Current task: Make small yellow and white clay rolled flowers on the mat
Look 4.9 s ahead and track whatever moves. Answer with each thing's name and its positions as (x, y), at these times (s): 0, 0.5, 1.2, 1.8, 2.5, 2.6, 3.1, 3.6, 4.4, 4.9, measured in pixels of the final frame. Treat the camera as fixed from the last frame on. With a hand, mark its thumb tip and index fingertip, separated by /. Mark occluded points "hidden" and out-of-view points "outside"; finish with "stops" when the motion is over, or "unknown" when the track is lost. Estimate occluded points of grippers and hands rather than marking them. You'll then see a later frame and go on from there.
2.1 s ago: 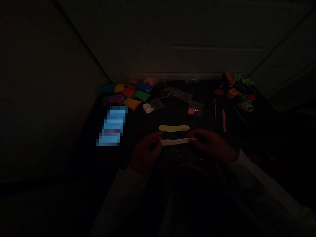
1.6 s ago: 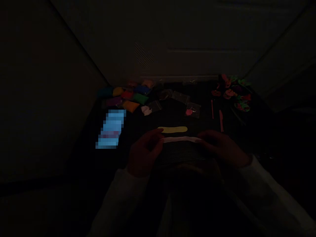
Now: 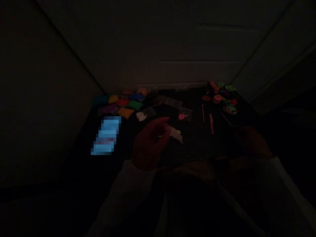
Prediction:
white clay strip: (175, 134) (170, 114) (165, 79) (173, 80) (177, 75) (177, 75) hidden (172, 80) (165, 77) (161, 76)
dark-handled scissors: (232, 126) (242, 129) (190, 154) (182, 155) (180, 156) (180, 156) (179, 156) (182, 157) (182, 156) (184, 154)
left hand: (171, 131)/(168, 119) (165, 103)/(161, 88) unknown
right hand: (233, 132)/(232, 128) (247, 136)/(245, 132) (194, 170)/(180, 153) (190, 185)/(169, 155) (189, 178)/(167, 155) (194, 186)/(165, 154) (200, 189)/(166, 157) (193, 190)/(170, 158) (193, 188)/(174, 159) (193, 184)/(174, 157)

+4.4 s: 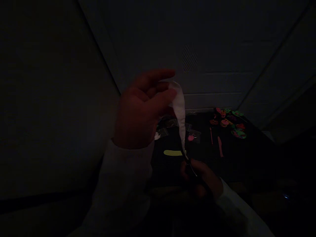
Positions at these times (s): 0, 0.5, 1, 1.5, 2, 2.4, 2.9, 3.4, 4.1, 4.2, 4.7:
white clay strip: (180, 115) (178, 114) (176, 113) (175, 113) (178, 116) (174, 113) (174, 119) (176, 126) (173, 135) (170, 137) (160, 156)
dark-handled scissors: (191, 168) (192, 167) (192, 166) (191, 165) (191, 167) (192, 168) (216, 162) (214, 157) (206, 155) (205, 154) (197, 153)
left hand: (176, 95)/(175, 75) (173, 94)/(172, 75) (172, 94)/(170, 76) (173, 92)/(170, 76) (173, 93)/(171, 78) (170, 93)/(168, 76) (173, 100)/(170, 83) (174, 111)/(172, 93) (170, 121)/(167, 106) (167, 125)/(163, 111) (154, 141)/(150, 132)
right hand: (200, 202)/(184, 175) (200, 198)/(184, 174) (194, 194)/(183, 172) (188, 189)/(183, 172) (192, 193)/(181, 167) (191, 191)/(181, 166) (219, 174)/(215, 161) (221, 168)/(211, 156) (182, 162)/(176, 151) (177, 163)/(173, 157) (170, 168)/(171, 167)

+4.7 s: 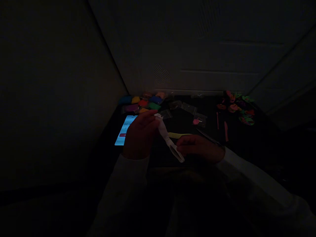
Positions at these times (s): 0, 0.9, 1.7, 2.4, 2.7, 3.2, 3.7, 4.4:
white clay strip: (167, 138) (162, 146) (162, 147) (164, 149) (165, 150) (166, 150) (172, 142) (184, 114)
dark-handled scissors: (213, 140) (213, 140) (213, 140) (213, 140) (212, 140) (215, 142) (220, 148) (209, 162)
left hand: (161, 122)/(156, 112) (166, 159)/(167, 153) (172, 162)/(174, 160) (172, 169)/(176, 165) (155, 150)/(156, 144) (157, 139)/(157, 137) (168, 129)/(167, 126) (185, 95)/(182, 89)
right hand: (178, 150)/(177, 149) (170, 152)/(169, 152) (171, 151)/(170, 151) (177, 152)/(177, 151) (220, 148)/(217, 145) (226, 151)/(218, 143) (233, 161)/(224, 152) (212, 187)/(198, 166)

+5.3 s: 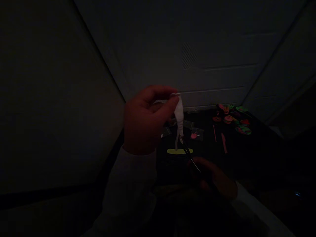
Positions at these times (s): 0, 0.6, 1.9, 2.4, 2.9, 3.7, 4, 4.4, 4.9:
white clay strip: (180, 120) (183, 122) (180, 121) (178, 120) (177, 120) (177, 119) (176, 120) (174, 122) (178, 122)
dark-handled scissors: (194, 163) (190, 155) (193, 154) (192, 154) (192, 154) (192, 155) (193, 159) (207, 175) (205, 167)
left hand: (179, 99)/(177, 94) (179, 103)/(179, 97) (176, 102)/(174, 98) (176, 102)/(174, 98) (175, 103)/(173, 99) (175, 103)/(173, 99) (173, 105)/(171, 100) (171, 105)/(168, 100) (174, 109)/(174, 107)
right hand: (197, 187)/(188, 165) (195, 182)/(183, 158) (198, 178)/(190, 147) (197, 179)/(189, 150) (193, 179)/(189, 151) (190, 177)/(189, 154) (196, 179)/(185, 156) (213, 196)/(200, 180) (213, 200)/(199, 178)

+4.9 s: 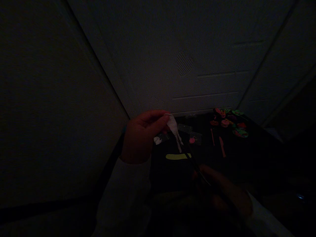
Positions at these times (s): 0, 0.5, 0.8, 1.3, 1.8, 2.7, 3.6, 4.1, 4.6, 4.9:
dark-handled scissors: (199, 172) (198, 169) (197, 170) (193, 164) (190, 159) (186, 150) (179, 141) (178, 140) (178, 140) (179, 142)
left hand: (170, 117)/(170, 115) (171, 118)/(171, 116) (171, 119)/(170, 116) (177, 121)/(175, 115) (172, 122)/(170, 120) (173, 121)/(158, 101) (171, 119)/(159, 100) (170, 119)/(158, 101) stops
right hand: (210, 206)/(197, 183) (205, 199)/(192, 178) (204, 194)/(191, 175) (196, 191)/(185, 167) (193, 180)/(184, 164) (187, 174)/(180, 157) (175, 164)/(177, 143) (174, 161)/(176, 141) (174, 159)/(178, 144) (174, 161)/(179, 145)

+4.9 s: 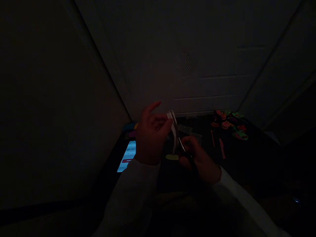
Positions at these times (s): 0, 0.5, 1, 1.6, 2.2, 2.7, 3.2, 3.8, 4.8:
white clay strip: (174, 128) (174, 129) (174, 129) (180, 132) (205, 141) (200, 140) (192, 137) (192, 140) (170, 136)
dark-handled scissors: (181, 143) (182, 145) (182, 145) (188, 143) (211, 152) (219, 149) (230, 164) hidden hidden
thin white clay offcut: hidden hidden hidden hidden hidden (201, 148) (197, 151) (193, 154) (180, 141)
left hand: (174, 120)/(160, 103) (174, 120)/(161, 104) (173, 119)/(160, 104) (179, 122)/(170, 107) (207, 133)/(200, 124) (199, 130)/(194, 121) (192, 126)/(189, 118) (192, 128)/(189, 119) (172, 137)/(172, 132)
right hand: (176, 162)/(180, 146) (177, 159)/(181, 146) (178, 161)/(182, 147) (184, 161)/(189, 148) (209, 163)/(214, 157) (217, 154)/(217, 154) (240, 176)/(233, 167) (193, 156)/(190, 156) (184, 137)/(181, 132)

